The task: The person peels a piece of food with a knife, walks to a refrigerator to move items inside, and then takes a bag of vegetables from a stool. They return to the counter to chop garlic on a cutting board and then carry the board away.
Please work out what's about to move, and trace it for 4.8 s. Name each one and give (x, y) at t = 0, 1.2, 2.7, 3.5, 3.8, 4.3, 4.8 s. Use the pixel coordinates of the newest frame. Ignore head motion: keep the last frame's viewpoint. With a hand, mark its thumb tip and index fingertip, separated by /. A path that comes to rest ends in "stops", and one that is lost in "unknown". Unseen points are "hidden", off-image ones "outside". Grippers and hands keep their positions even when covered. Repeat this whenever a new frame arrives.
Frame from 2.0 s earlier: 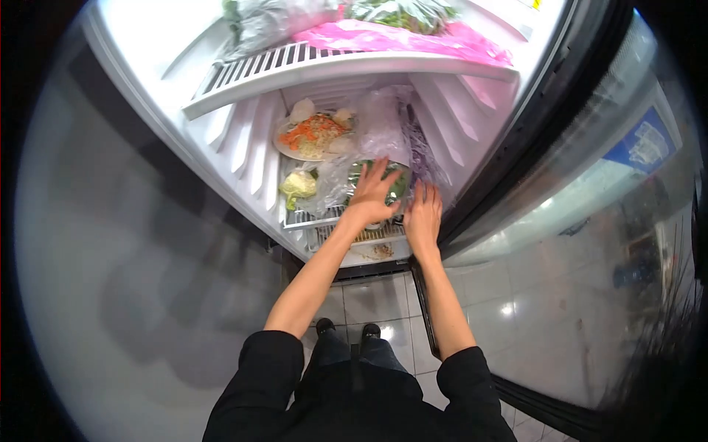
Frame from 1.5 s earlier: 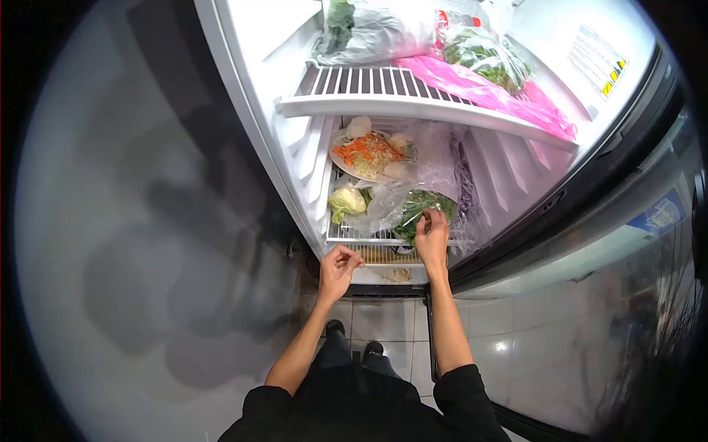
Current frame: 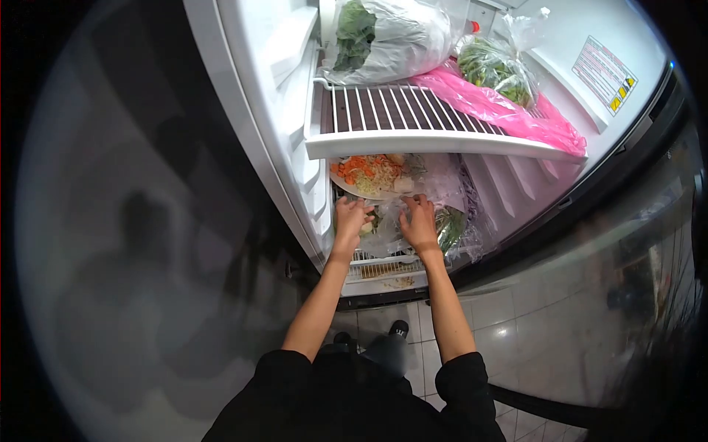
glass refrigerator door with black frame: (586, 293) (586, 293) (586, 293) (586, 293) (608, 302) (622, 309) (610, 346)
clear bag of leafy greens: (445, 210) (441, 214) (442, 205) (439, 229) stops
left hand: (360, 198)/(350, 197) (375, 259)/(377, 267) (366, 253)/(363, 233) (419, 295)/(422, 306) (454, 340)/(454, 355) (511, 435)/(510, 410) outside
right hand: (406, 214)/(405, 199) (400, 215)/(402, 204) (417, 233)/(409, 218) (484, 371)/(478, 371) (496, 391)/(496, 398) (471, 410)/(484, 397) (401, 407)/(412, 401)

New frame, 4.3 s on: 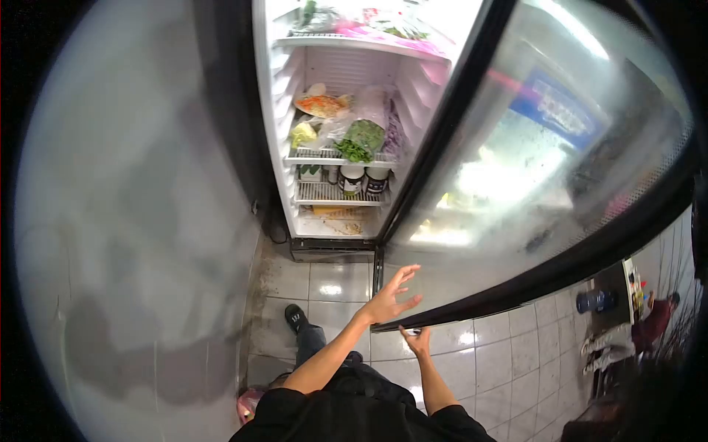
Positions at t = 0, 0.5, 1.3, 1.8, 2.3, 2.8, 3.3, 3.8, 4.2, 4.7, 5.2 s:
glass refrigerator door with black frame: (531, 177) (395, 63) (348, 42) (327, 41) (323, 118) (323, 118) hidden hidden hidden hidden hidden
pink plastic bag of vegetables: (248, 406) (248, 406) (248, 406) (248, 406) (248, 406) (248, 406) (248, 406) (248, 406) (260, 415) stops
left hand: (421, 297)/(418, 270) (298, 229)/(298, 210) (245, 118)/(246, 117) (262, 104)/(249, 110) (221, 239)/(227, 244) (243, 398)/(249, 391) (259, 436)/(263, 427) (261, 428)/(259, 438) (266, 441)/(266, 436) outside outside
right hand: (398, 330)/(413, 318) (319, 297)/(333, 301) (264, 198)/(270, 205) (266, 187)/(266, 184) (234, 265)/(234, 269) (242, 369)/(250, 372) (245, 407)/(248, 405) (255, 411)/(252, 418) (257, 410)/(255, 407) (251, 409)/(248, 403) (258, 421)/(250, 421)

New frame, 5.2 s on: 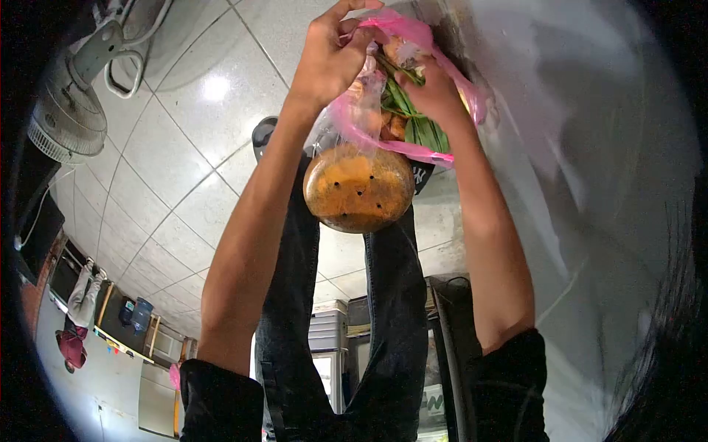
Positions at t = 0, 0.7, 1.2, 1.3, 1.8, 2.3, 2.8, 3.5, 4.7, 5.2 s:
folded bunch of green onions: (416, 119) (418, 113) (417, 103) (416, 102) (411, 110) (431, 115) (423, 155) (428, 173) (429, 183) (430, 182)
left hand: (373, 27)/(381, 3) (398, 59)/(426, 37) (400, 75)/(427, 33) (404, 72)/(424, 28) (417, 84)/(431, 49) (412, 140)/(428, 107) (386, 133)/(393, 143) (420, 163)/(406, 142) (395, 153)/(393, 141) (400, 153)/(399, 146)
right hand: (398, 72)/(420, 54) (412, 85)/(427, 58) (412, 129)/(446, 101) (411, 130)/(446, 102) (391, 138)/(433, 116) (434, 125)/(453, 117) (441, 156)/(427, 162) (454, 179)/(426, 175) (462, 189)/(426, 183) (457, 188)/(426, 180)

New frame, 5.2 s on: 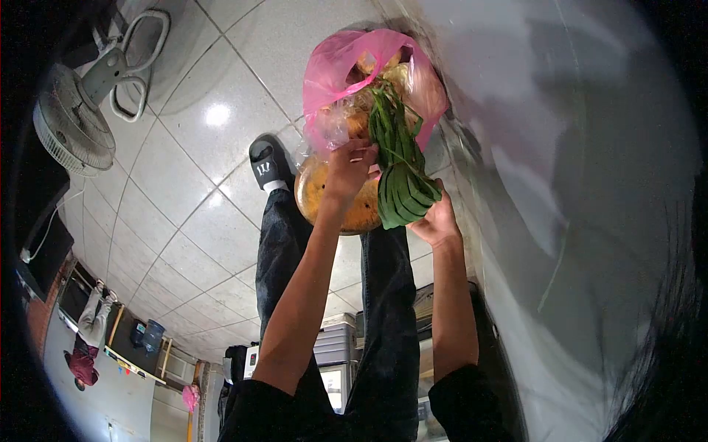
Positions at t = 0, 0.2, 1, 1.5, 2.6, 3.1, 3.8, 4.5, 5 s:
pink plastic bag of vegetables: (373, 93) (374, 93) (373, 93) (371, 98) (384, 97) (385, 101) (359, 95) (335, 75) (323, 70)
folded bunch of green onions: (399, 166) (398, 165) (402, 121) (394, 126) (396, 109) stops
small clear bag of orange food pieces: (366, 63) (366, 63) (366, 63) (366, 63) (366, 63) (366, 63) (335, 61) (307, 60) (305, 61)
left hand: (375, 148)/(375, 143) (377, 149)/(375, 146) (370, 174)/(370, 153) (374, 183)/(375, 170) (407, 169)/(400, 135) (351, 67)/(351, 74) (244, 59)/(280, 79) (202, 67)/(272, 71) (189, 73)/(271, 68)
right hand: (435, 175)/(405, 172) (431, 170)/(400, 170) (429, 117)/(395, 113) (432, 127)/(405, 116) (428, 138)/(428, 137) (441, 144)/(448, 125) (454, 118)/(449, 121) (314, 89)/(311, 67) (294, 65)/(303, 52)

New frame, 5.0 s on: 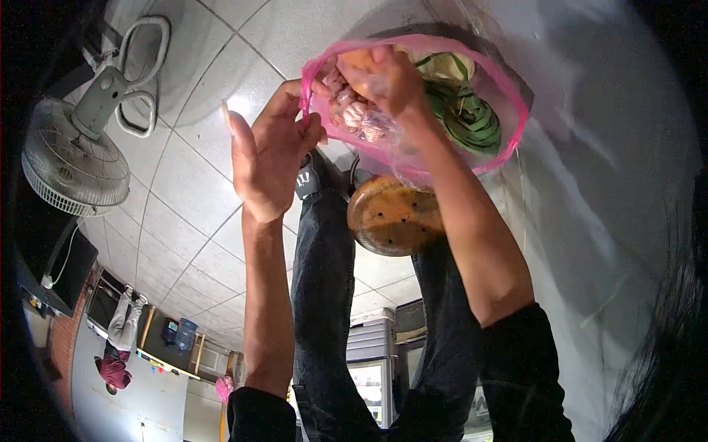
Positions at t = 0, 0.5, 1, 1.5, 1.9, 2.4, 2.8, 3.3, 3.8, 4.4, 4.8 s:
pink plastic bag of vegetables: (412, 106) (418, 108) (418, 108) (421, 110) (420, 110) (415, 107) (416, 107) (420, 107) (415, 110) (419, 113) (415, 120)
small clear bag of orange food pieces: (365, 75) (410, 140) (403, 132) (402, 138) (373, 96) (377, 77) (383, 83) (389, 96) stops
left hand: (210, 118)/(327, 92) (224, 98)/(339, 76) (242, 106)/(346, 93) (268, 105)/(360, 94) (252, 104)/(348, 91) (252, 102)/(344, 92) (286, 86)/(343, 91) (343, 97)/(369, 103) (358, 145)/(358, 135) (369, 156)/(366, 147) (329, 231)/(328, 231)
right hand: (347, 77)/(354, 58) (448, 175)/(441, 140) (437, 162)/(438, 137) (440, 168)/(451, 156) (398, 119)/(404, 106) (403, 121)/(396, 93) (413, 113)/(414, 86) (435, 147)/(436, 135) (396, 209)/(394, 203) (414, 199)/(416, 195) (460, 208)/(463, 191)

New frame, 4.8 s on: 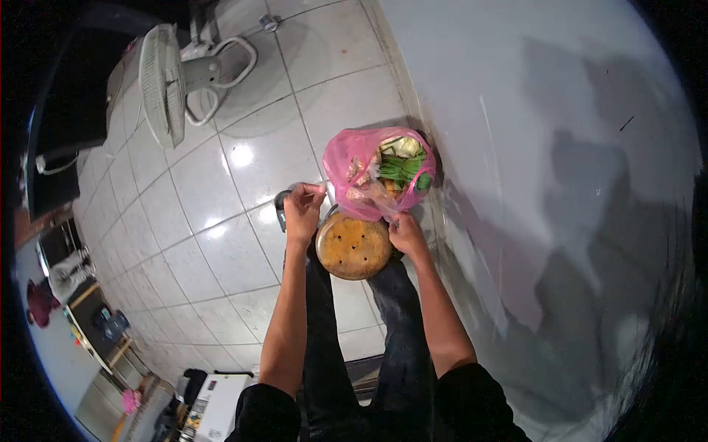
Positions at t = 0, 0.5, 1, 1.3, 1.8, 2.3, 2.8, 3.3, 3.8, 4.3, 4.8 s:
left hand: (325, 186)/(323, 190) (338, 262)/(344, 270) outside unknown
right hand: (392, 224)/(395, 216) (401, 248)/(401, 246) (277, 441)/(269, 430) unknown

